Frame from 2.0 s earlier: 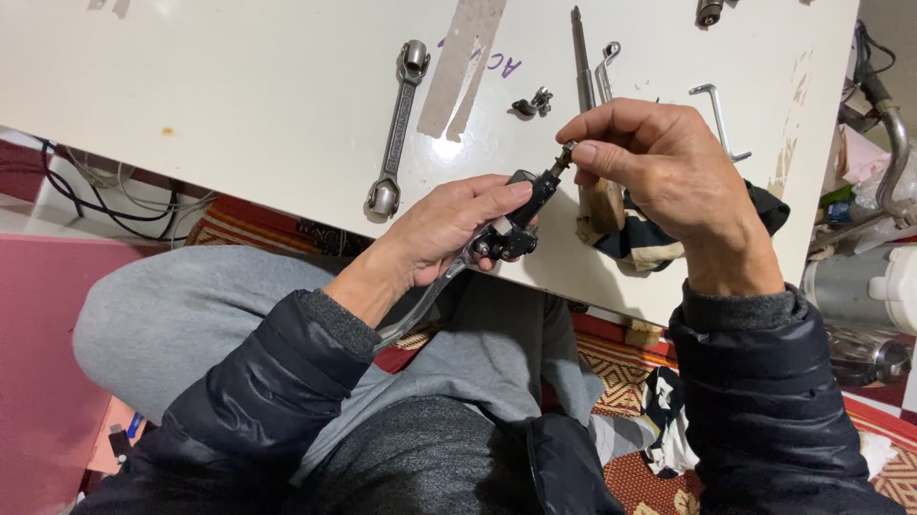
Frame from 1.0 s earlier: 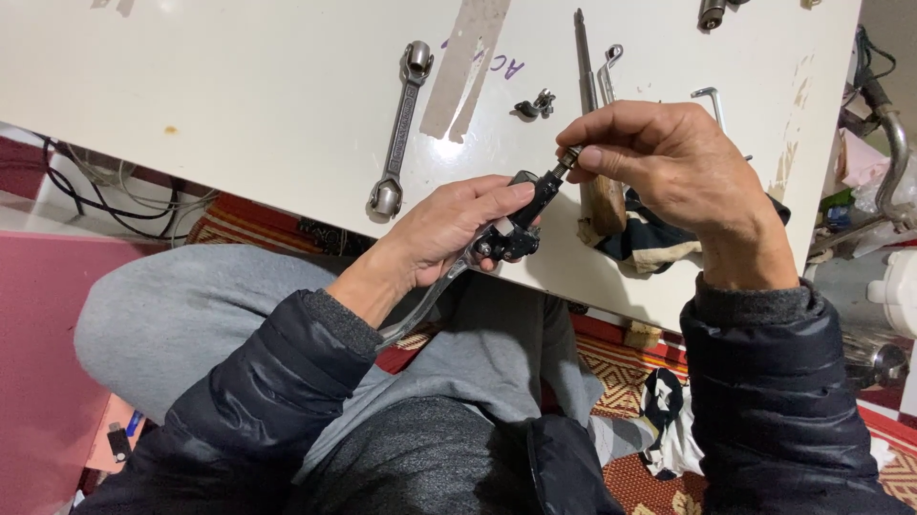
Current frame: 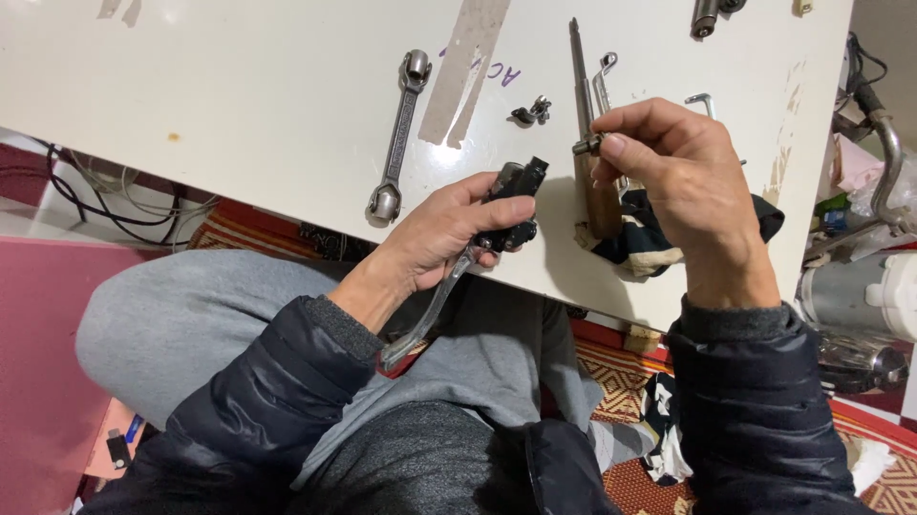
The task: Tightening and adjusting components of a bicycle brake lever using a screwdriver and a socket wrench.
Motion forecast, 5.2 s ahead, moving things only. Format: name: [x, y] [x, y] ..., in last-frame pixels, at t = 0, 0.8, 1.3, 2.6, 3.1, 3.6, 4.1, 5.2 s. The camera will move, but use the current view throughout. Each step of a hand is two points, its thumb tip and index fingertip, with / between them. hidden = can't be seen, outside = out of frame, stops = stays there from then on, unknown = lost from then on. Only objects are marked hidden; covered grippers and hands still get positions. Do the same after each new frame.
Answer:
black brake lever assembly: [490, 229] [490, 285] [483, 274] [485, 277] stops
steel bolt with washers: [587, 145] [578, 205] [594, 231] [587, 249] [594, 234] [588, 234] [576, 245] [578, 222]
left hand: [523, 204]/[533, 201] [536, 227]/[551, 247] [542, 223]/[554, 245] [548, 250]/[548, 243] [554, 235]/[552, 231] [547, 238]/[550, 233] [540, 247]/[547, 242] [531, 234]/[543, 231]
right hand: [606, 147]/[597, 131] [599, 215]/[593, 180] [616, 249]/[618, 214] [607, 222]/[606, 263] [622, 247]/[611, 213] [609, 246]/[597, 214] [595, 242]/[583, 237] [592, 235]/[585, 228]

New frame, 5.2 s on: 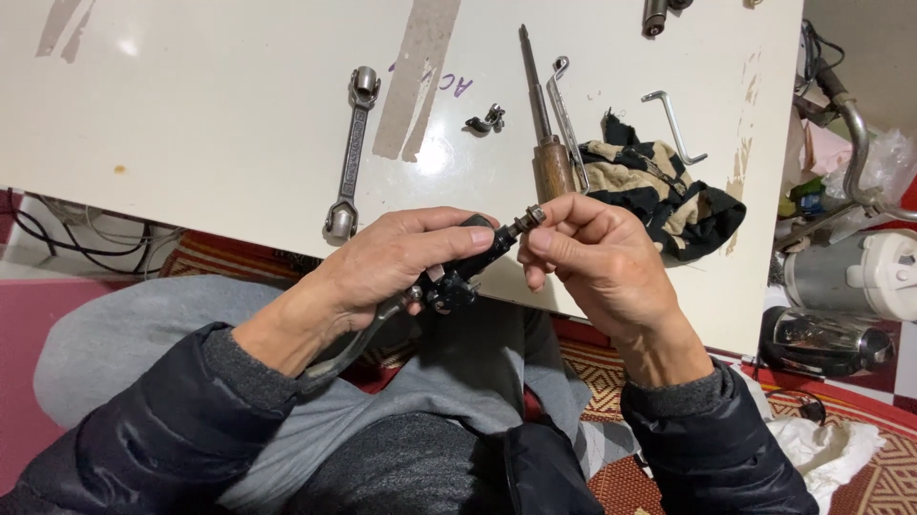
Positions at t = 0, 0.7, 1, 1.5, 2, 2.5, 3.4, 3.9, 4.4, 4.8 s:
black brake lever assembly: [447, 283] [446, 281] [439, 275] [437, 267] [433, 266] [429, 273] [418, 278] [405, 262] [367, 247] [372, 250]
steel bolt with washers: [526, 222] [517, 211] [504, 202] [493, 195] [492, 193] [490, 195] [474, 195] [455, 166] [395, 137] [401, 144]
slim silver ring spanner: [567, 130] [567, 130] [567, 130] [556, 128] [587, 124] [571, 180] [603, 161] [613, 176] [631, 201] [631, 201]
double-ended swivel socket wrench: [352, 154] [352, 154] [352, 154] [352, 154] [352, 154] [352, 154] [352, 154] [352, 154] [352, 154] [398, 122]
left hand: [480, 237]/[498, 233] [476, 225]/[485, 236] [466, 210]/[472, 237] [466, 216]/[467, 231] [460, 221]/[466, 227] [458, 225]/[470, 243] [446, 224]/[455, 236] [422, 200]/[436, 219] [366, 165]/[400, 203] [370, 178]/[413, 187]
right hand: [540, 234]/[533, 228] [552, 207]/[551, 206] [574, 153]/[571, 155] [552, 121]/[564, 109] [591, 109]/[592, 101] [588, 181]/[567, 152] [601, 157]/[602, 140] [550, 132]/[560, 102] [352, 137]/[414, 72] [391, 141]/[411, 71]

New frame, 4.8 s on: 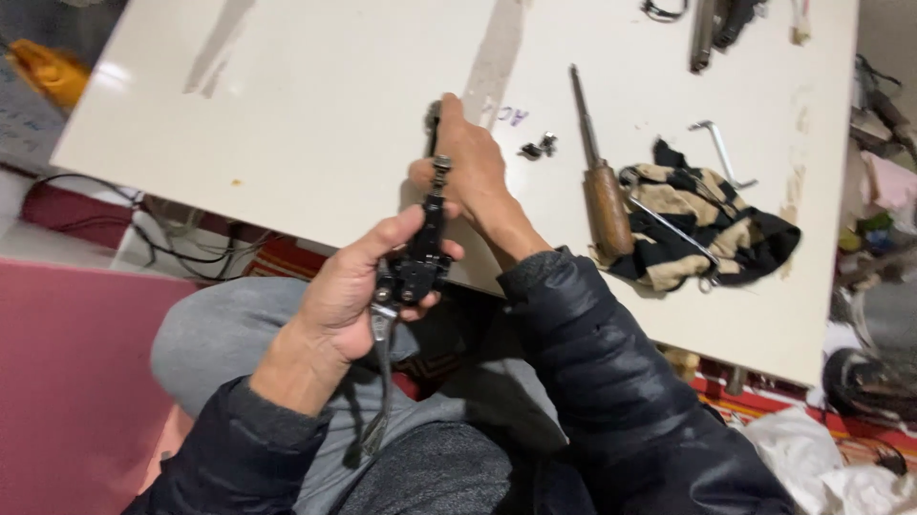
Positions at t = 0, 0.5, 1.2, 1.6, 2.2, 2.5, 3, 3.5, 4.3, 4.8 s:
black brake lever assembly: [408, 276] [412, 275] [423, 269] [433, 275] [428, 278] [434, 283] [433, 282] [433, 269] [473, 259] [447, 238]
steel bolt with washers: [438, 175] [441, 173] [485, 179] [499, 191] [498, 194] [506, 200] [504, 210] [494, 198] [540, 250] [504, 191]
double-ended swivel socket wrench: [433, 150] [453, 171] [540, 228] [544, 232] [553, 240] [543, 268] [541, 268] [537, 245] [466, 187] [575, 134]
left hand: [409, 208]/[449, 215] [413, 213]/[456, 208] [445, 218]/[471, 214] [455, 228]/[479, 225] [452, 229]/[479, 224] [459, 234]/[485, 232] [466, 242]/[485, 234] [462, 236]/[474, 209] [515, 290]/[514, 245] [479, 241]/[495, 191]
right hand: [424, 167]/[445, 102] [439, 149]/[441, 107] [533, 218]/[532, 134] [546, 236]/[541, 151] [556, 221]/[555, 139] [555, 220]/[529, 150] [548, 230]/[523, 162] [560, 291]/[558, 184] [419, 210]/[443, 186] [582, 76]/[601, 126]

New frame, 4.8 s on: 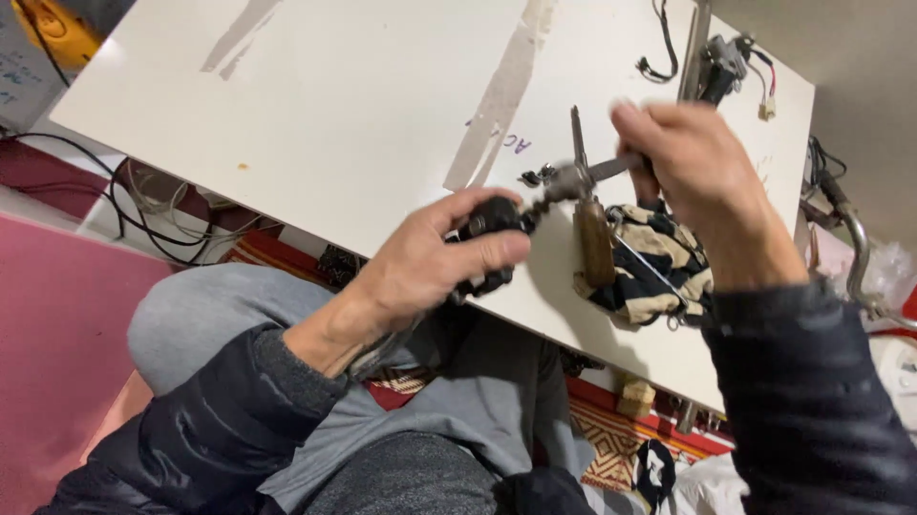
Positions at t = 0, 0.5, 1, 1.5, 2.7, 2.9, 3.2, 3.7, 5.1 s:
black brake lever assembly: [480, 246] [484, 215] [479, 195] [490, 211] [456, 217] [459, 224] [479, 245] [474, 234] [494, 218]
steel bolt with washers: [540, 209] [540, 145] [532, 132] hidden [468, 116] [472, 121] [514, 141] [520, 163] [546, 204]
double-ended swivel socket wrench: [619, 164] [616, 210] [614, 203] hidden [577, 205] [557, 218] [547, 238] [580, 212] [595, 220]
left hand: [515, 251]/[528, 208] [526, 199]/[531, 156] [527, 189]/[520, 138] [541, 221]/[535, 182] [500, 183]/[487, 166] [503, 193]/[489, 168] [529, 223]/[531, 197] [537, 225]/[505, 213] [532, 237]/[514, 190]
right hand: [616, 115]/[628, 162] [639, 331]/[634, 248] [633, 323]/[624, 289] [527, 167]/[527, 175] [634, 207]/[622, 197] [608, 227]/[601, 213] [553, 264]/[538, 216] [578, 238]/[574, 185] [606, 217]/[588, 169]

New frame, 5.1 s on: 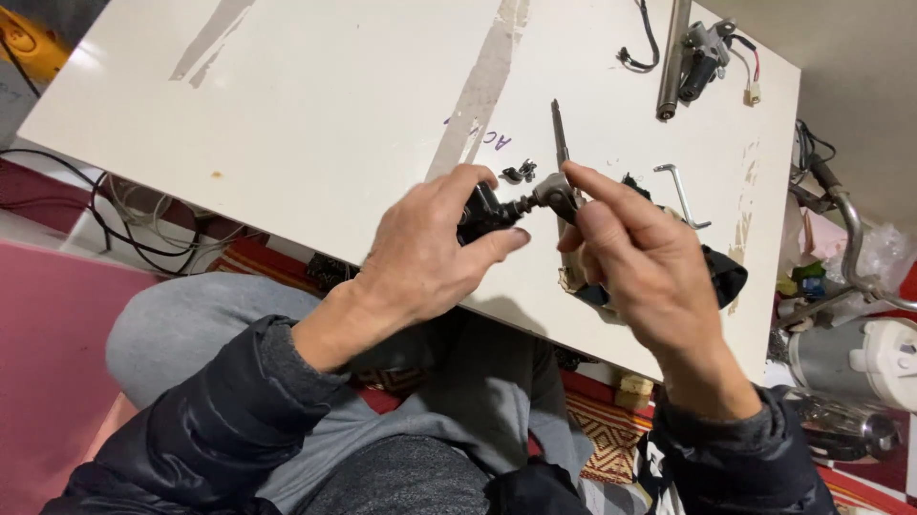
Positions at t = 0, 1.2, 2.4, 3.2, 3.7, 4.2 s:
black brake lever assembly: [479, 219] [482, 253] [489, 269] [485, 235] [503, 280] [502, 273]
steel bolt with washers: [529, 203] [537, 252] [545, 279] [552, 227] [562, 290] [563, 282]
double-ended swivel socket wrench: [576, 217] [595, 290] [597, 276] [643, 267] [617, 283] [612, 278]
left hand: [516, 236]/[497, 191] [522, 284]/[516, 233] [524, 316]/[530, 277] [537, 268]/[530, 225] [532, 332]/[551, 301] [536, 326]/[544, 287]
right hand: [586, 214]/[568, 168] [592, 245]/[569, 256] [613, 280]/[584, 260] [662, 217]/[628, 242] [634, 282]/[604, 271] [625, 279]/[600, 267]

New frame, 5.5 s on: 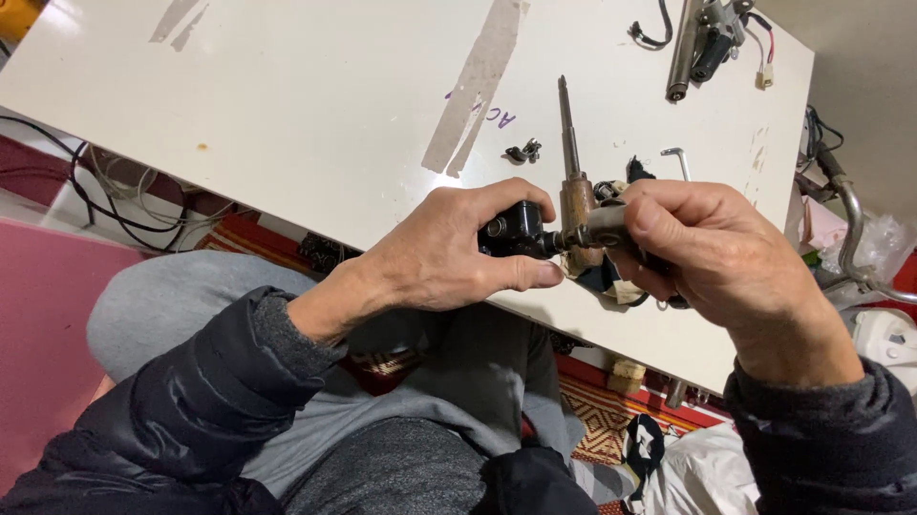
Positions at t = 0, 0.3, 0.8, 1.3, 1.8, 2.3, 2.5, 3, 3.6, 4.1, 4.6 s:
black brake lever assembly: [506, 233] [502, 241] [503, 218] [504, 243] [506, 246] [495, 238] [502, 250] [508, 281] [500, 247] [512, 270] [523, 244]
steel bolt with washers: [570, 239] [560, 252] [561, 215] [567, 249] [563, 254] [564, 239] [570, 255] [563, 300] [564, 249] [571, 284] [579, 251]
double-ended swivel socket wrench: [630, 237] [608, 248] [600, 289] [620, 247] [609, 256] [629, 277] [627, 264] [602, 300] [620, 306] [615, 286] [622, 296]
left hand: [548, 280]/[550, 229] [539, 290]/[542, 248] [542, 246]/[535, 181] [545, 287]/[544, 242] [544, 289]/[542, 245] [538, 278]/[533, 228] [543, 298]/[541, 258] [535, 338]/[542, 306] [540, 290]/[537, 238] [548, 324]/[549, 292] [561, 286]/[558, 235]
right hand: [635, 206]/[615, 247] [613, 235]/[609, 262] [627, 183]/[583, 247] [634, 232]/[602, 253] [620, 243]/[595, 266] [648, 226]/[618, 247] [644, 245]/[613, 248] [620, 300]/[596, 289] [655, 233]/[605, 268] [630, 275]/[603, 270] [640, 227]/[607, 254]

